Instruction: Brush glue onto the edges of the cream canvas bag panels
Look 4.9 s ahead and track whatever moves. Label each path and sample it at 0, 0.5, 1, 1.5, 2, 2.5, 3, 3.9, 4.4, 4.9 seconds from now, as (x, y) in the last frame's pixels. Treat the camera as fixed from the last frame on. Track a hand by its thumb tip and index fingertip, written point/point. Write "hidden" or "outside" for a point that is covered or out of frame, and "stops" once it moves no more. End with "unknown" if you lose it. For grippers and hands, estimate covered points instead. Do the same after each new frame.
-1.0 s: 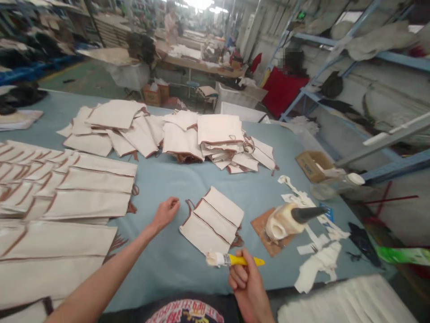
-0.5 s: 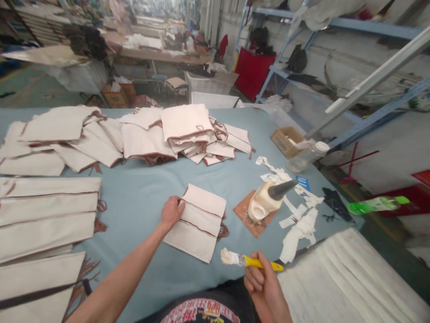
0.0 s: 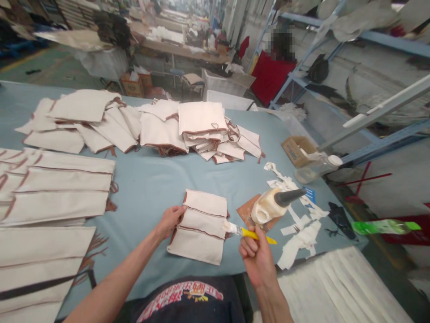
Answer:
yellow-handled glue brush: (249, 233) (257, 244) (249, 237) (184, 235) (217, 255) (234, 255) (229, 263) (242, 284) (256, 271) (269, 253)
cream canvas bag panel with brown lining: (200, 226) (202, 239) (181, 268) outside outside outside (173, 315) outside outside (195, 303)
left hand: (189, 208)/(188, 210) (193, 231)/(199, 226) (181, 263)/(198, 240) outside/(198, 295) (180, 299)/(187, 277) (209, 314)/(201, 318) (186, 299)/(195, 284) outside (177, 308)/(185, 313) (180, 284)/(183, 268)
right hand: (254, 224)/(251, 231) (268, 234)/(262, 242) (262, 231)/(250, 234) (185, 231)/(180, 231) (216, 253)/(208, 249) (230, 255)/(222, 246) (227, 263)/(217, 255) (239, 287)/(229, 275) (284, 271)/(268, 273) (276, 250)/(275, 259)

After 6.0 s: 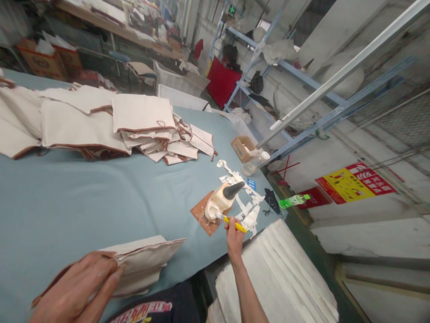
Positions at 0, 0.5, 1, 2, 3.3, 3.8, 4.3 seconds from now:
yellow-handled glue brush: (230, 222) (221, 213) (227, 216) (226, 224) outside outside outside
cream canvas bag panel with brown lining: hidden hidden hidden (119, 278) outside outside outside
right hand: (232, 216)/(228, 222) (216, 209)/(215, 213) (221, 211)/(217, 215) (225, 219)/(222, 219) outside outside outside

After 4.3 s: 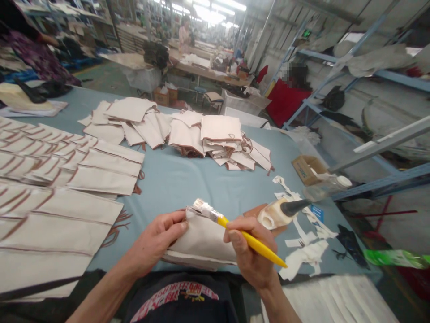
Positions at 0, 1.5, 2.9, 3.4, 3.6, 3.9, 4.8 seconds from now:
yellow-handled glue brush: (235, 230) (241, 207) (243, 214) (245, 217) (233, 217) (231, 213) (234, 201)
cream canvas bag panel with brown lining: (200, 240) (196, 206) (202, 225) (199, 225) (201, 226) stops
left hand: (194, 224)/(202, 228) (195, 217)/(204, 223) (195, 214)/(203, 215) (195, 218)/(204, 216) (196, 217)/(205, 214) (196, 216)/(205, 213) (199, 219)/(208, 219)
right hand: (230, 227)/(226, 231) (244, 189)/(242, 207) (248, 201)/(239, 215) (249, 207)/(238, 220) (240, 207)/(230, 220) (239, 205)/(229, 216) (231, 199)/(226, 198)

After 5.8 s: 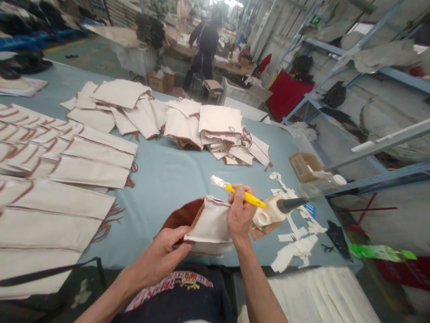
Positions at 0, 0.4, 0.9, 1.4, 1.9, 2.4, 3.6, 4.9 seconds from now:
yellow-handled glue brush: (238, 192) (249, 224) (233, 237) (239, 236) (245, 234) (236, 232) (222, 231) (250, 209)
cream canvas bag panel with brown lining: (200, 226) (191, 231) (188, 223) (186, 221) (185, 220) (193, 227) (189, 219) (197, 238)
left hand: (193, 239)/(194, 252) (190, 237)/(187, 253) (186, 235)/(185, 250) (184, 231)/(187, 246) (188, 232)/(189, 247) (191, 235)/(195, 246) (194, 230)/(196, 244) (193, 239)/(203, 230)
right hand: (241, 185)/(233, 189) (259, 205)/(247, 217) (241, 217)/(231, 235) (241, 219)/(231, 237) (247, 217)/(236, 234) (243, 219)/(230, 234) (231, 215)/(221, 231) (258, 201)/(245, 211)

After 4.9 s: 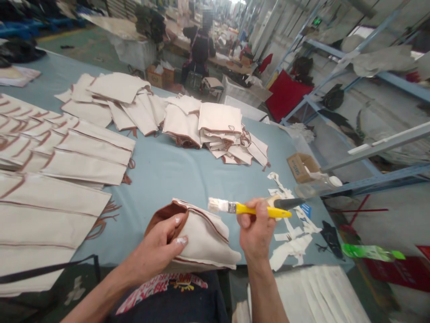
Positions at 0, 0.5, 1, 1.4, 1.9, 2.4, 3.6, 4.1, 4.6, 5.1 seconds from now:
yellow-handled glue brush: (249, 209) (243, 220) (233, 230) (217, 212) (231, 198) (246, 228) (245, 225) (231, 225) (233, 229) (229, 223)
cream canvas bag panel with brown lining: (195, 237) (202, 248) (201, 249) (194, 240) (202, 236) (195, 245) (182, 216) (197, 236) stops
left hand: (191, 238)/(201, 229) (196, 232)/(200, 234) (197, 234)/(197, 244) (200, 234)/(205, 234) (199, 248)/(204, 249) (191, 242)/(195, 256) (188, 225)/(186, 238) (199, 226)/(206, 232) (195, 223)/(204, 223) (195, 222)/(203, 223)
right hand: (257, 201)/(244, 210) (242, 217)/(231, 225) (228, 222)/(220, 227) (217, 210)/(209, 209) (231, 193)/(222, 195) (247, 219)/(233, 226) (250, 212)/(236, 228) (227, 219)/(216, 228) (228, 220)/(216, 226) (222, 221)/(212, 227)

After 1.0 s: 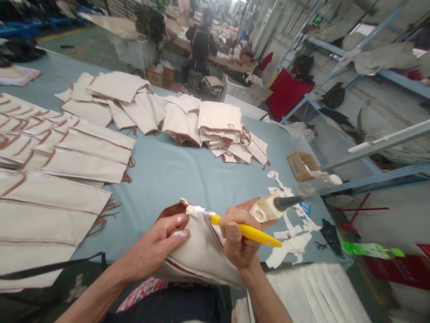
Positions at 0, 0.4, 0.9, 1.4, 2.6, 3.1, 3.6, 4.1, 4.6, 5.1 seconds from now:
yellow-handled glue brush: (231, 225) (216, 209) (229, 195) (243, 224) (243, 220) (228, 220) (231, 224) (226, 218) (233, 216) (209, 215)
cream canvas bag panel with brown lining: (199, 244) (192, 236) (200, 232) (194, 241) (181, 213) (195, 232) (195, 233) (196, 233) (194, 232) (188, 231)
left hand: (195, 229)/(195, 240) (198, 230)/(203, 230) (197, 243)/(203, 245) (190, 238)/(194, 252) (186, 222)/(185, 235) (197, 222)/(204, 228) (193, 218)/(202, 219) (193, 218)/(202, 219) (190, 216)/(198, 213) (198, 223)/(199, 225)
right hand: (225, 217)/(218, 223) (215, 206)/(207, 205) (229, 190)/(221, 192) (244, 215)/(231, 222) (248, 208)/(234, 224) (224, 214)/(213, 223) (226, 215)/(214, 222) (219, 216)/(210, 223) (232, 215)/(222, 217) (209, 212)/(197, 217)

